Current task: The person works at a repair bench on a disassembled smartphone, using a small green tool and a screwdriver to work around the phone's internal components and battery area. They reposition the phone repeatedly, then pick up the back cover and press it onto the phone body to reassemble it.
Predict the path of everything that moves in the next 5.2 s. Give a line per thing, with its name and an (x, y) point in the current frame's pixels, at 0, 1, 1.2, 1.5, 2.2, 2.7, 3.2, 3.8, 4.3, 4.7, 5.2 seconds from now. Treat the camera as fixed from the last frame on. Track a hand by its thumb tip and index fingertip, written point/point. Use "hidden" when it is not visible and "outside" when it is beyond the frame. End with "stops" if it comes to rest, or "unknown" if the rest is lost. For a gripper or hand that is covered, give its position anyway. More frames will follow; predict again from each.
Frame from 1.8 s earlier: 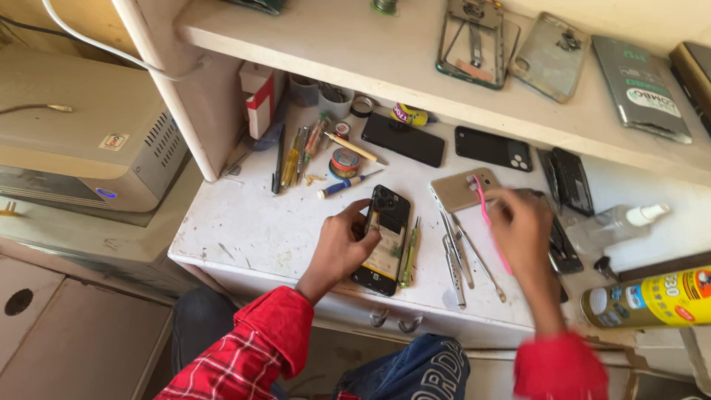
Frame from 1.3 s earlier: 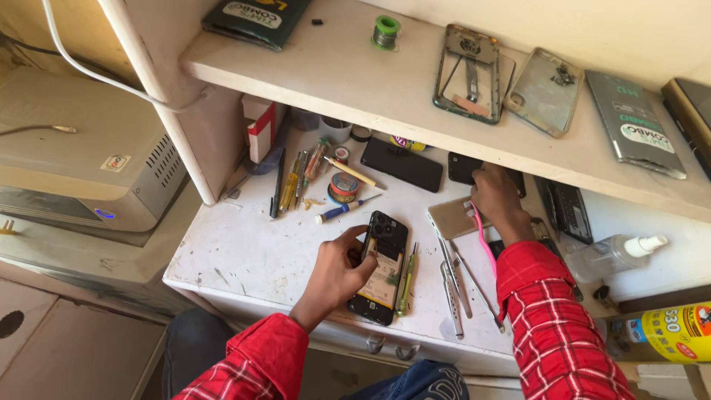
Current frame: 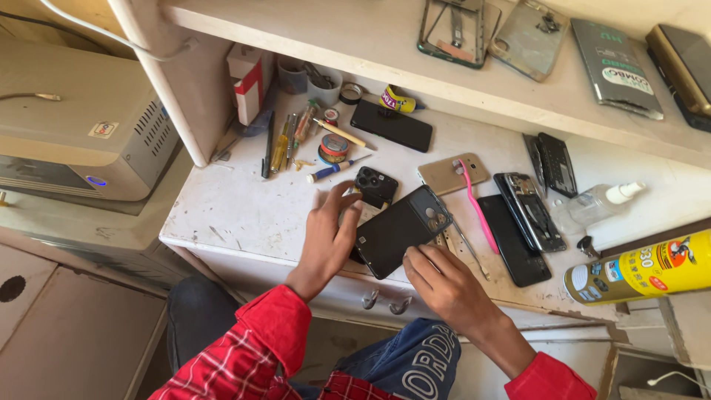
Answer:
black phone back cover: (402, 231) (367, 194) (333, 190) (304, 196) (289, 189) (287, 192) (288, 205) (266, 206) (268, 220) (271, 227) (285, 218)
left hand: (352, 205)/(350, 184) (337, 192)/(339, 190) (303, 190)/(311, 188) (274, 199)/(279, 196) (264, 198)/(263, 185) (264, 204)/(261, 189) (261, 218)/(257, 199) (244, 220)/(234, 197) (241, 243)/(228, 222) (245, 251)/(232, 230) (278, 243)/(270, 227)
right hand: (420, 279)/(409, 257) (441, 258)/(436, 238) (477, 260)/(477, 247) (481, 242)/(479, 229) (425, 229)/(424, 225) (429, 234)/(427, 230) (398, 286)/(401, 276) (386, 289)/(384, 279) (394, 285)/(387, 281) (400, 282)/(392, 279) (391, 270)/(393, 262)

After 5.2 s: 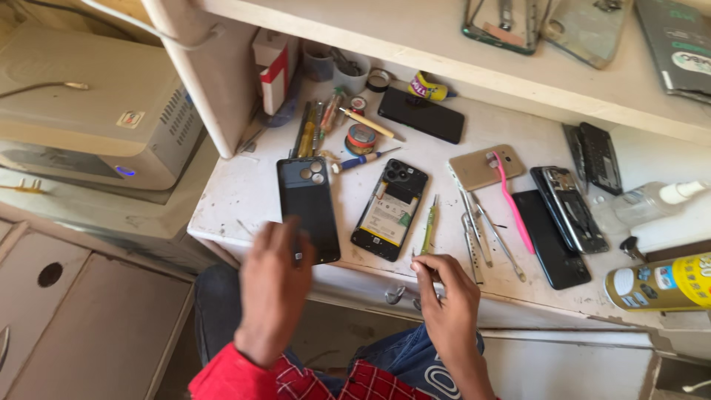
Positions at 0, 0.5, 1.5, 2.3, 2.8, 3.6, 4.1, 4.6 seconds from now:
left hand: (302, 236)/(294, 219) (383, 290)/(381, 262) (360, 292)/(354, 252) (362, 298)/(360, 262) (386, 296)/(389, 252) (385, 303)/(390, 254) (385, 301)/(388, 253) (381, 298)/(386, 251)
right hand: (416, 265)/(419, 258) (403, 261)/(400, 247) (401, 263)/(394, 247) (413, 276)/(399, 254) (464, 255)/(462, 241) (465, 252)/(477, 232) (442, 254)/(452, 237) (433, 331)/(440, 307)

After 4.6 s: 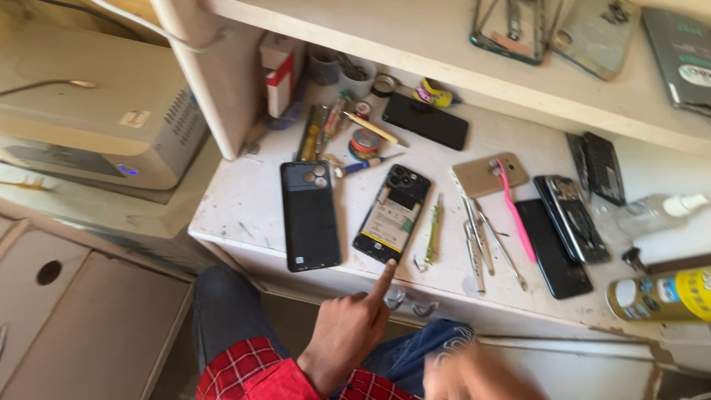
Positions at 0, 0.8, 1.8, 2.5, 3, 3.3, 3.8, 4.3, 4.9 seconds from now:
green precision screwdriver: (433, 231) (433, 231) (448, 262) (419, 259) (411, 252) (408, 254) hidden hidden hidden
right hand: (434, 339)/(442, 315) outside/(398, 375) (465, 275)/(477, 255) (437, 269)/(441, 243) (411, 250)/(423, 246) (412, 245)/(408, 230) (393, 246)/(399, 235) (388, 239)/(398, 228) (392, 250)/(403, 246)

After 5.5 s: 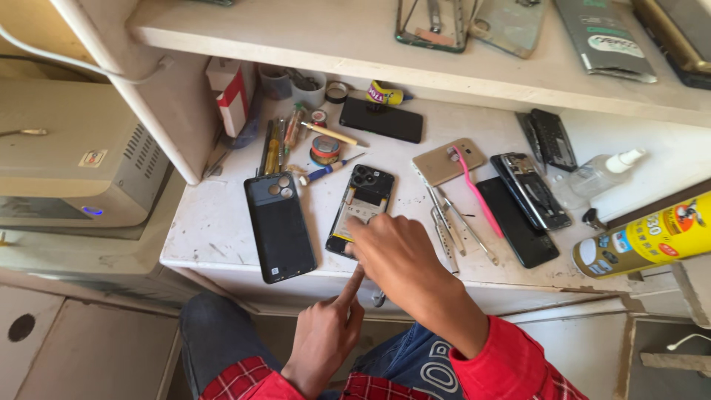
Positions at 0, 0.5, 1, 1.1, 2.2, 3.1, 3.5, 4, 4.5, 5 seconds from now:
black phone back cover: (280, 227) (280, 227) (280, 227) (280, 227) (280, 227) (280, 227) (280, 227) (278, 226) (280, 226) (286, 244)
green precision screwdriver: hidden hidden hidden (380, 269) (424, 274) (405, 234) (401, 221) stops
left hand: (354, 306)/(356, 262) (354, 302)/(357, 257) (351, 299)/(351, 253) (352, 298)/(352, 253) (373, 243)/(351, 196) (382, 241)/(341, 190) (354, 266)/(341, 230) (262, 277)/(243, 273) (262, 258)/(248, 251) (256, 255)/(249, 254)
right hand: (357, 253)/(354, 234) (366, 245)/(367, 241) (376, 263)/(381, 258) (388, 283)/(389, 273) (429, 290)/(432, 276) (403, 262)/(408, 236) (394, 243)/(401, 214) (478, 228)/(477, 212) (472, 223)/(470, 218) (490, 219)/(493, 216)

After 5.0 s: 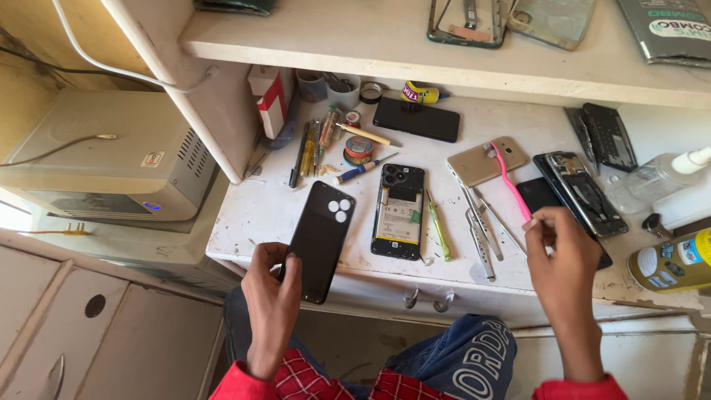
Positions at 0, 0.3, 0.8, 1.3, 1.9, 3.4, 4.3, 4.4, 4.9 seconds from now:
black phone back cover: (319, 242) (337, 248) (358, 259) (371, 265) (375, 268) (388, 285) (385, 282) (384, 282) (375, 273)
left hand: (292, 251)/(285, 250) (306, 261)/(303, 264) (332, 281)/(322, 284) (349, 298)/(337, 297) (351, 303)/(339, 304) (367, 332)/(352, 317) (366, 325)/(349, 314) (364, 325)/(346, 312) (356, 310)/(339, 303)
right hand: (533, 223)/(537, 219) (476, 271)/(472, 255) (426, 280)/(423, 268) (412, 275)/(411, 264) (409, 274)/(412, 259) (410, 274)/(413, 262) (409, 278)/(410, 264) (410, 278)/(410, 263) (403, 279)/(401, 269)

